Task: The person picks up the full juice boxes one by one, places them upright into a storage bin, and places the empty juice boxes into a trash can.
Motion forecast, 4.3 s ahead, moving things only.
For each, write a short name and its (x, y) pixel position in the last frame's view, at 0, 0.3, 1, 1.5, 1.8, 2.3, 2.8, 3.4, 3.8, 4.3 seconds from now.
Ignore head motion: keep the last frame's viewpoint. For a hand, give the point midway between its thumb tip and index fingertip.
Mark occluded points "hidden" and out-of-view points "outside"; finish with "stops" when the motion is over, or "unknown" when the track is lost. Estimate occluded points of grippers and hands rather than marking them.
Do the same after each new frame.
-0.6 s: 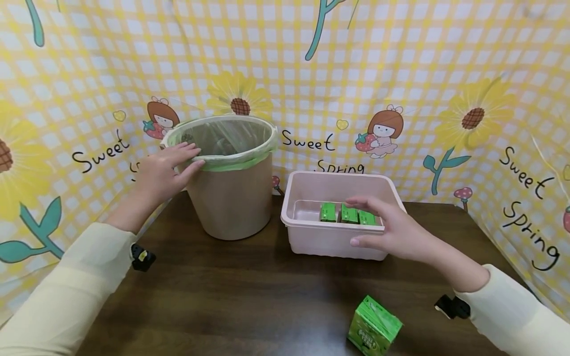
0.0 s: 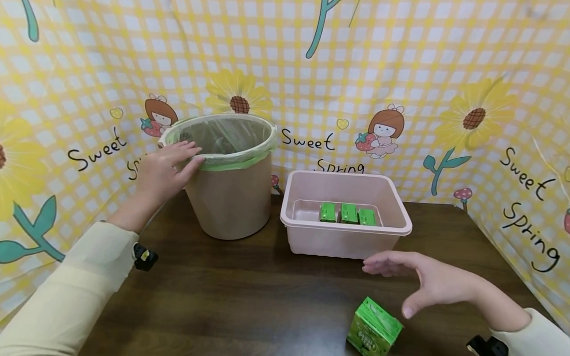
green juice box: (374, 328) (374, 328) (374, 328) (372, 327) (372, 323) (372, 293) (363, 253) (332, 191) (302, 151) (266, 112)
right hand: (371, 281) (372, 296) (366, 309) (366, 318) (367, 312) (366, 279) (359, 240) (329, 179) (301, 138) (264, 97)

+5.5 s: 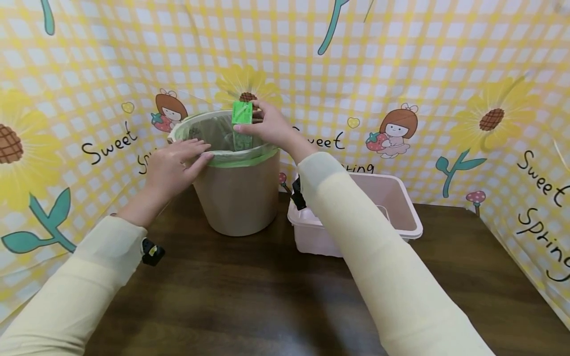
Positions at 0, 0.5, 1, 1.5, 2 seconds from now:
right hand: (232, 116) (230, 122) (230, 122) (245, 110) (273, 106)

